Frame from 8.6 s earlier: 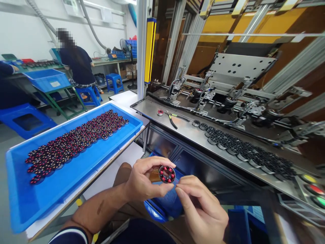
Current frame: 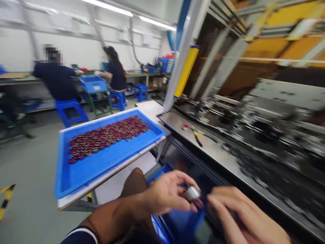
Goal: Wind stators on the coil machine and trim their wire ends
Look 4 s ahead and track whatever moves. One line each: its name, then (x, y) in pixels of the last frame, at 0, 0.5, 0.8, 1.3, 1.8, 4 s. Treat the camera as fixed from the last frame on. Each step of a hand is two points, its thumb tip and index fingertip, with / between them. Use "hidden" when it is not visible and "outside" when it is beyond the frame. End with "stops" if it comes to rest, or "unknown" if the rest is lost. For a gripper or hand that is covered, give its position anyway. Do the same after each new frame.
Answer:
round stator with red windings: (192, 194) (200, 196) (196, 179) (208, 205) (205, 205) (154, 185)
left hand: (193, 217)/(194, 187) (200, 205)/(199, 187) (197, 191)/(188, 176) (202, 223)/(200, 196) (211, 225)/(209, 196) (153, 194)/(160, 181)
right hand: (210, 207)/(203, 205) (220, 199)/(215, 204) (199, 192)/(195, 204) (221, 209)/(194, 198) (205, 214)/(211, 199) (173, 165)/(175, 175)

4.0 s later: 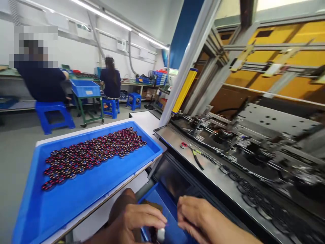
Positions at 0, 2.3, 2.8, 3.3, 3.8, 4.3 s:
round stator with red windings: (160, 235) (160, 193) (184, 219) (187, 226) (190, 234) (185, 232)
green and black wire cutters: (197, 155) outside outside outside outside outside
left hand: outside/(169, 229) (162, 189)/(163, 184) (189, 236)/(188, 209) (195, 243)/(191, 215) (190, 235)/(190, 220) (187, 234)/(188, 222)
right hand: (183, 203)/(186, 218) outside/(185, 229) outside/(187, 240) outside/(191, 243) outside/(191, 243) outside/(188, 237)

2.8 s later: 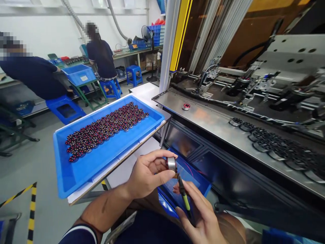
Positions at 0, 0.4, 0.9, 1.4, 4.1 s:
round stator with red windings: (171, 165) (176, 170) (175, 174) (172, 173) (164, 169)
left hand: (175, 176)/(176, 157) (182, 181)/(181, 162) (175, 175)/(177, 165) (174, 175)/(175, 167) (164, 176)/(164, 159)
right hand: (179, 203)/(179, 180) (186, 204)/(183, 183) (186, 204)/(183, 183) (183, 199)/(179, 178) (184, 217)/(178, 183)

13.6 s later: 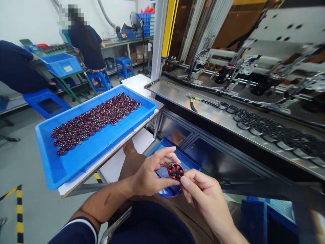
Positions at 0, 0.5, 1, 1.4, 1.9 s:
round stator with red windings: (176, 172) (177, 164) (178, 172) (180, 173) (180, 176)
left hand: (182, 187)/(176, 148) (181, 179)/(181, 157) (184, 180)/(185, 162) (189, 183)/(186, 163) (187, 185)/(187, 167)
right hand: (180, 175)/(185, 191) (178, 181)/(186, 195) (186, 175)/(186, 181) (192, 178)/(191, 182) (195, 176)/(193, 177)

